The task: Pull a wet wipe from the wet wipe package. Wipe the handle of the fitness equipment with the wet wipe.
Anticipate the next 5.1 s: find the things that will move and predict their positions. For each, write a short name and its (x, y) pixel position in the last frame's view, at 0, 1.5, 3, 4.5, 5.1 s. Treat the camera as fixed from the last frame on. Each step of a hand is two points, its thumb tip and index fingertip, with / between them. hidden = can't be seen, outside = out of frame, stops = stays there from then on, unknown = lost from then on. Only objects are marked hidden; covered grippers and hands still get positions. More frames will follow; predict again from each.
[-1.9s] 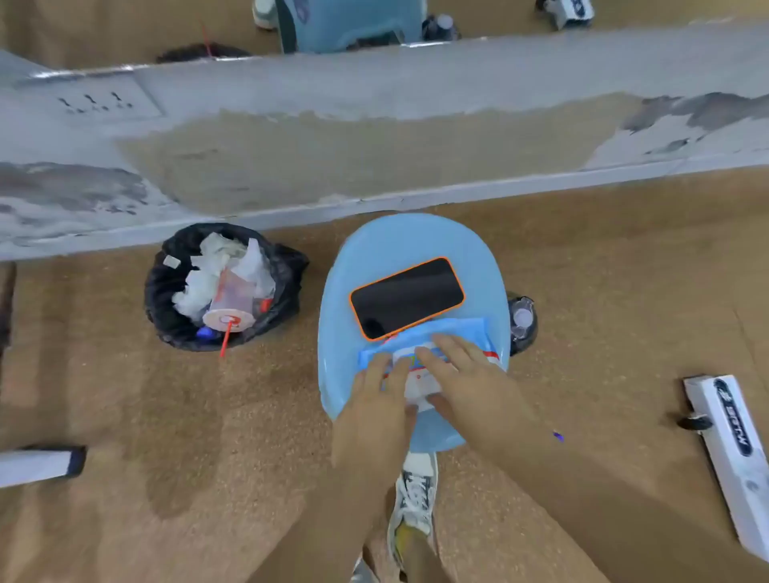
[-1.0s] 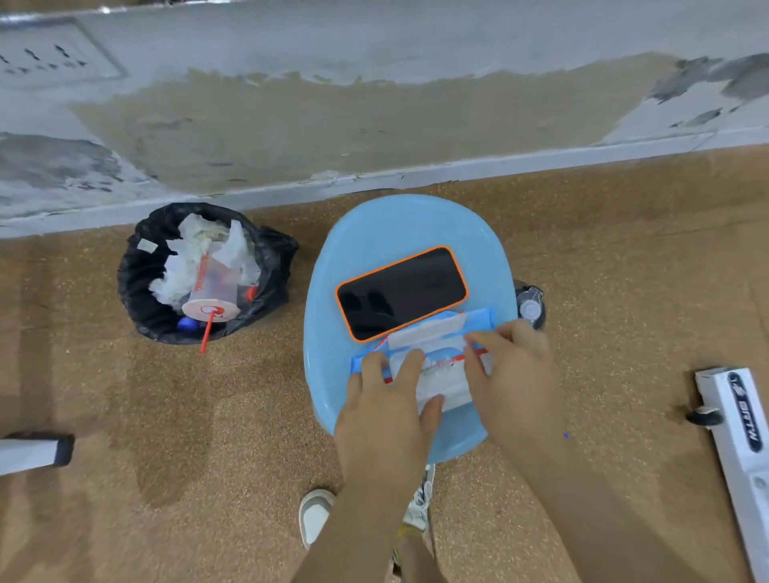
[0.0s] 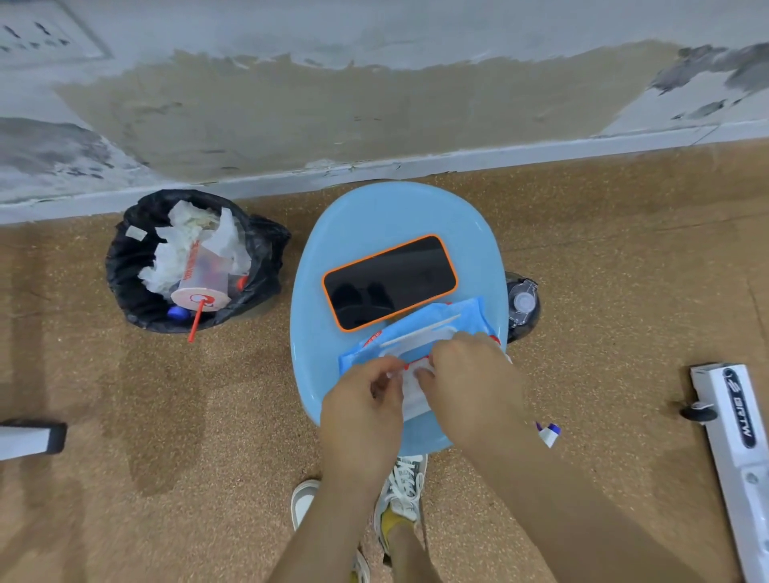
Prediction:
white wet wipe: hidden (438, 345) (516, 372) hidden hidden
left hand: (396, 374)/(411, 365) (414, 341)/(420, 366) (449, 404)/(440, 365) unknown
right hand: (419, 348)/(431, 352) (450, 324)/(446, 344) (523, 370)/(525, 338) unknown

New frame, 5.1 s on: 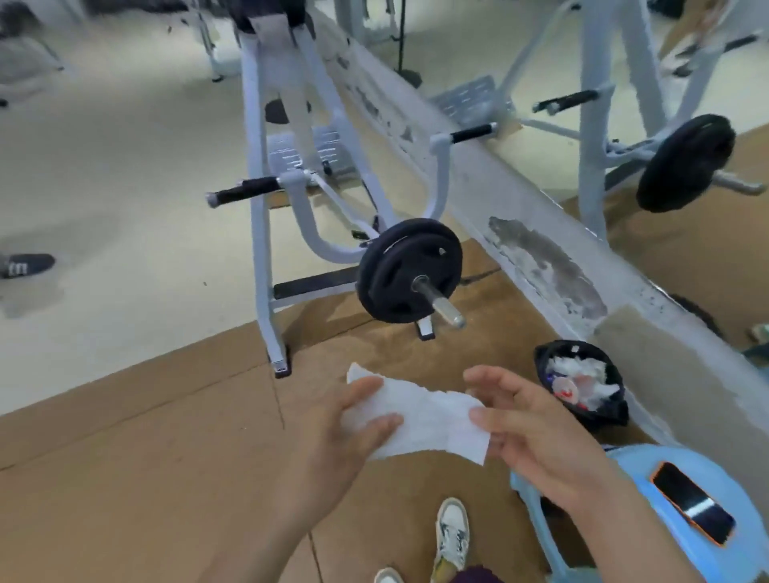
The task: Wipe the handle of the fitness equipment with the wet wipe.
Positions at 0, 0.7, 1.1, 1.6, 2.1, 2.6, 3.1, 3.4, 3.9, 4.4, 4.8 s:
white wet wipe: (421, 418) (249, 268) (222, 222) (173, 164) (215, 175) (216, 192) (227, 188) (220, 195) (218, 191) (212, 176) (208, 177)
left hand: (402, 411)/(393, 379) (218, 258)/(227, 275) (191, 209)/(197, 216) (164, 149)/(177, 160) (206, 185)/(210, 178) (206, 188)/(209, 186) (206, 190)/(209, 187) (207, 187)/(209, 187) (203, 190)/(207, 185) (203, 174)/(204, 173) (210, 170)/(208, 172)
right hand: (462, 425)/(459, 382) (283, 240)/(280, 258) (263, 210)/(261, 214) (177, 168)/(175, 170) (217, 171)/(214, 167) (220, 192)/(217, 189) (228, 189)/(226, 190) (225, 198)/(219, 193) (221, 185)/(219, 188) (224, 184)/(215, 174) (212, 174)/(204, 173)

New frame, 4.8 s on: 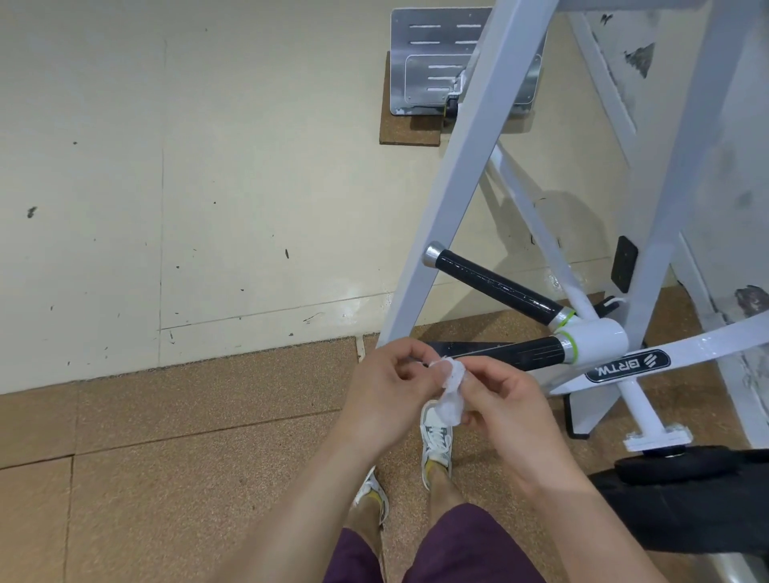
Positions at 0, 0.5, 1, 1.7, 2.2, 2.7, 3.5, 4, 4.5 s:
white wet wipe: (449, 389) (436, 366) (436, 378) (437, 361) (455, 356) (440, 372) (440, 375) (445, 376) (448, 373)
left hand: (455, 365)/(446, 367) (427, 355)/(442, 358) (424, 399)/(437, 399) (402, 389)/(422, 364) (408, 385)/(422, 360) (427, 346)/(438, 343) (451, 345)/(447, 353) (449, 342)/(445, 350) (445, 350)/(453, 356)
right hand: (453, 372)/(437, 367) (434, 384)/(430, 369) (449, 384)/(436, 360) (448, 359)/(440, 356) (464, 353)/(455, 350) (442, 381)/(448, 370) (438, 390)/(440, 387) (441, 391)/(452, 387) (443, 389)/(455, 378)

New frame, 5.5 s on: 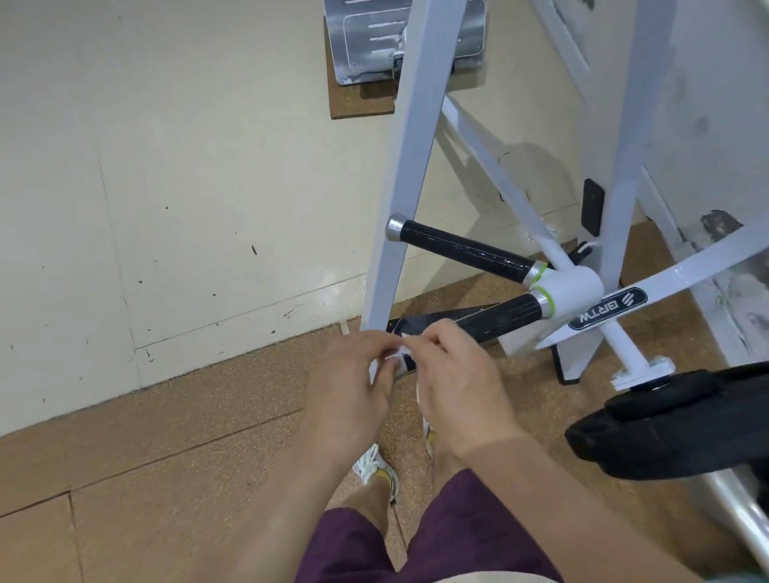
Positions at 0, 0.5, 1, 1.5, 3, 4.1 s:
white wet wipe: (406, 347) (436, 336) (442, 338) (446, 340) (469, 339) (504, 310)
left hand: (395, 358)/(408, 340) (395, 351)/(415, 324) (424, 307)/(442, 305) (441, 305)/(447, 311) (454, 326)/(473, 309) (430, 346)/(440, 328)
right hand: (419, 369)/(410, 346) (453, 341)/(440, 322) (458, 366)/(450, 348) (449, 361)/(457, 346) (464, 342)/(464, 316) (514, 324)/(507, 309)

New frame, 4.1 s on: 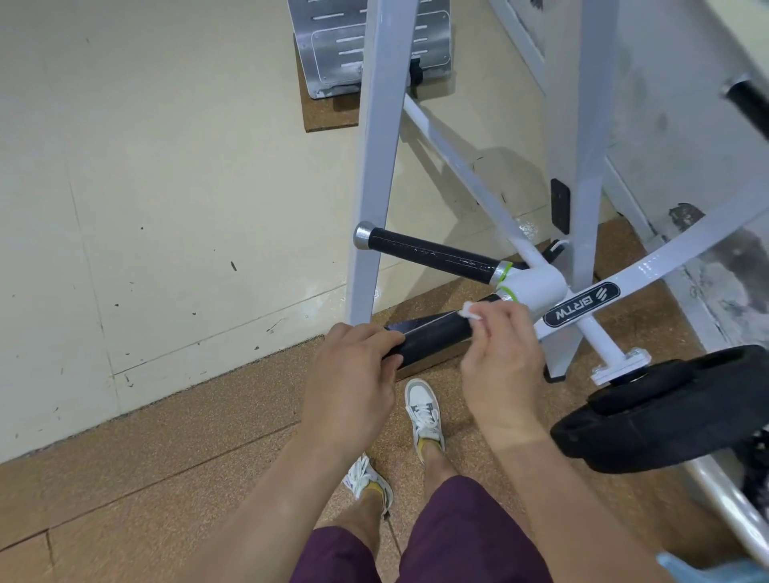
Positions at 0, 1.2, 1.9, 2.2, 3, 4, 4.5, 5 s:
white wet wipe: (470, 311) (501, 306) (499, 305) (502, 309) (497, 290) (498, 287) (480, 299) (452, 308)
left hand: (397, 353)/(406, 333) (475, 319)/(488, 293) (504, 305)/(501, 307) (492, 284)/(496, 291) (480, 283)/(477, 293) (495, 282)/(477, 309) (482, 289)/(478, 303) (458, 310)/(455, 317)
right hand: (481, 325)/(473, 310) (501, 316)/(496, 294) (505, 329)/(502, 317) (503, 329)/(502, 309) (512, 333)/(511, 312) (505, 332)/(501, 288) (517, 340)/(508, 305) (486, 336)/(493, 299)

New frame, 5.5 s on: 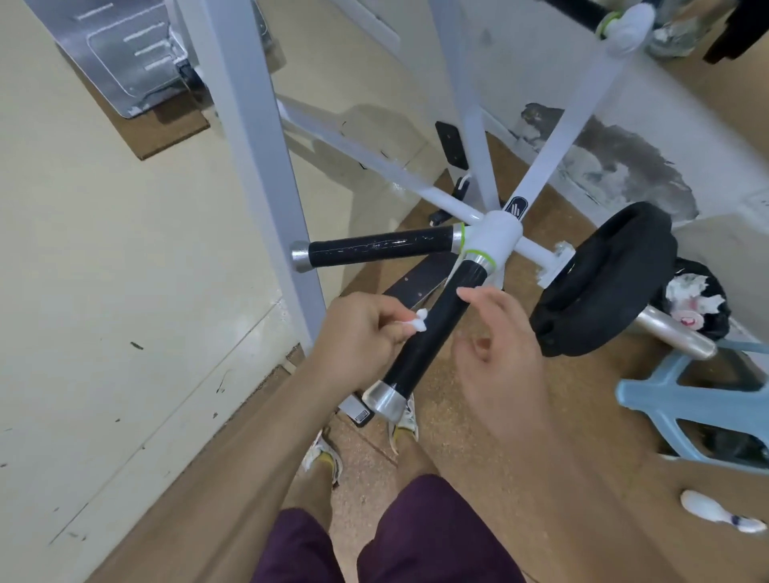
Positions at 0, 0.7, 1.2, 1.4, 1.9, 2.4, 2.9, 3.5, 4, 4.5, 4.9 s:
white wet wipe: (417, 321) (350, 396) (504, 289) (489, 289) (483, 299) (482, 299) (463, 321) (419, 389) (441, 361) (400, 369) (323, 405)
left hand: (416, 324)/(424, 322) (350, 393)/(369, 392) (447, 338)/(461, 307) (452, 337)/(465, 295) (446, 332)/(465, 292) (447, 331)/(467, 294) (441, 333)/(466, 293) (417, 353)/(451, 322) (395, 380)/(423, 354) (366, 389)/(403, 370) (375, 397)/(376, 386)
right hand: (463, 332)/(458, 287) (425, 353)/(410, 326) (506, 300)/(514, 288) (488, 283)/(492, 277) (473, 308)/(487, 291) (481, 301)/(488, 286) (457, 328)/(464, 316) (413, 403)/(416, 407) (440, 364)/(438, 364) (403, 378)/(395, 372) (328, 425)/(308, 409)

